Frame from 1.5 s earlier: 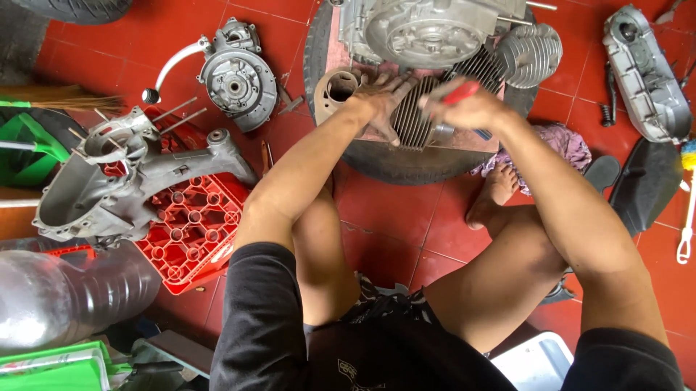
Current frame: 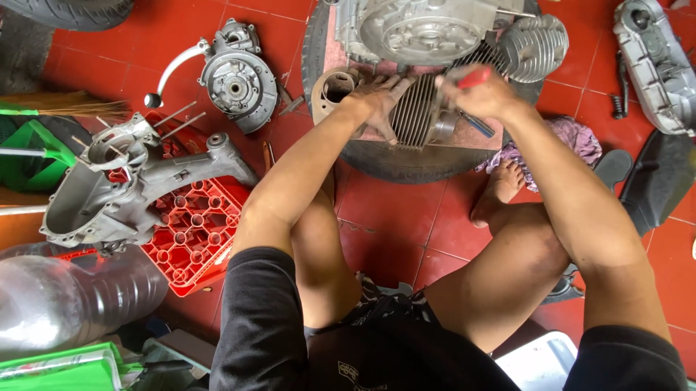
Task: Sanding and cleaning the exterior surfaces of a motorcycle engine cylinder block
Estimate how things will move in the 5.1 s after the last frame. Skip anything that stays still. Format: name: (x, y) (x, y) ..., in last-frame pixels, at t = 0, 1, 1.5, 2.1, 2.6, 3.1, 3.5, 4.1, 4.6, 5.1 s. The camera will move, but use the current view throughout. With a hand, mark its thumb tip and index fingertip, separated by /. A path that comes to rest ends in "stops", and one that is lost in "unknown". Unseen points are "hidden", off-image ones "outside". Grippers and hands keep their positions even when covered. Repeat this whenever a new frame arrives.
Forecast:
brown finned engine cylinder block: (420, 111) (419, 111) (417, 111) (417, 110) (414, 111) (419, 110) (422, 111) (426, 101) (435, 100) (428, 106)
red-handled brush: (465, 83) (469, 85) (466, 87) (463, 96) (450, 102) (461, 117) (466, 115) (477, 90) (505, 72) (473, 89)
left hand: (388, 147)/(412, 77) (386, 146)/(410, 77) (386, 146)/(409, 76) (387, 147)/(409, 76) (385, 147)/(409, 77) (405, 145)/(394, 130) (426, 118)/(400, 107) (408, 68)/(406, 80) (422, 73)/(407, 105) (424, 78)/(401, 92)
right hand: (436, 93)/(441, 111) (437, 93)/(442, 114) (433, 94)/(439, 115) (428, 99)/(434, 120) (420, 110)/(423, 126) (445, 146)/(450, 105) (448, 139)/(452, 103) (458, 89)/(459, 87) (499, 55)/(499, 81) (461, 85)/(463, 102)

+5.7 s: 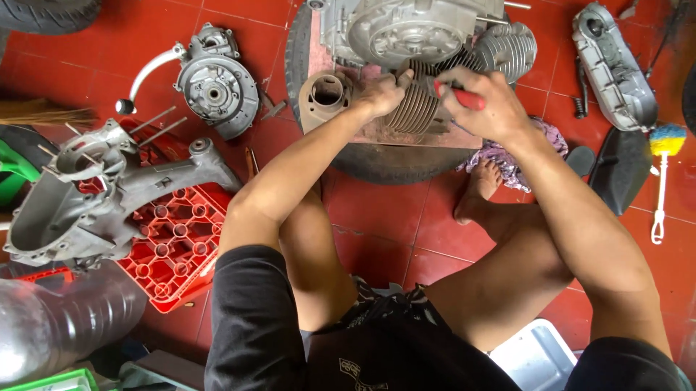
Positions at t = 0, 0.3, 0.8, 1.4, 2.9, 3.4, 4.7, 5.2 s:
brown finned engine cylinder block: (416, 103) (424, 97) (420, 97) (421, 96) (425, 93) stops
red-handled brush: (457, 96) (445, 121) (453, 98) (455, 112) (448, 124) (447, 125) (466, 91) (470, 89)
left hand: (412, 72)/(398, 95) (411, 81)/(398, 47) (409, 77)/(415, 56) (414, 73)/(412, 56) (412, 68)/(417, 53) (412, 66)/(415, 53) (412, 127)/(428, 58) (422, 129)/(424, 56)
right hand: (448, 89)/(442, 85) (437, 115)/(433, 129) (444, 94)/(441, 98) (443, 109)/(442, 115) (444, 122)/(435, 124) (441, 121)/(437, 126) (488, 122)/(484, 113) (490, 112)/(482, 98)

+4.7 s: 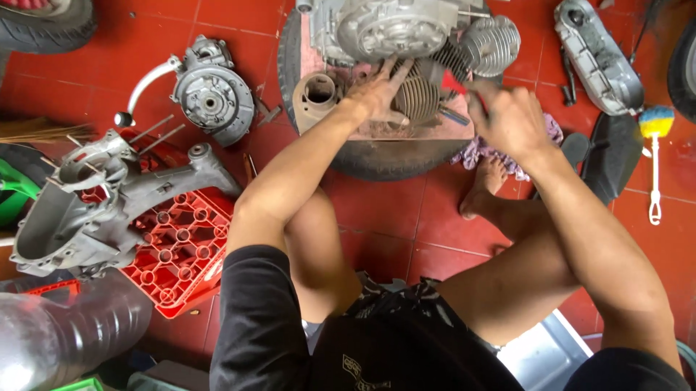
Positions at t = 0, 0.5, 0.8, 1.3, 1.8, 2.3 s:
red-handled brush: (452, 84) (455, 82) (459, 92) (460, 96) (456, 95) (461, 111)
right hand: (476, 113)/(471, 105) (476, 102)/(468, 90) (474, 104)/(463, 95) (471, 107)/(464, 102) (474, 103)/(466, 97) (478, 116)/(471, 116)

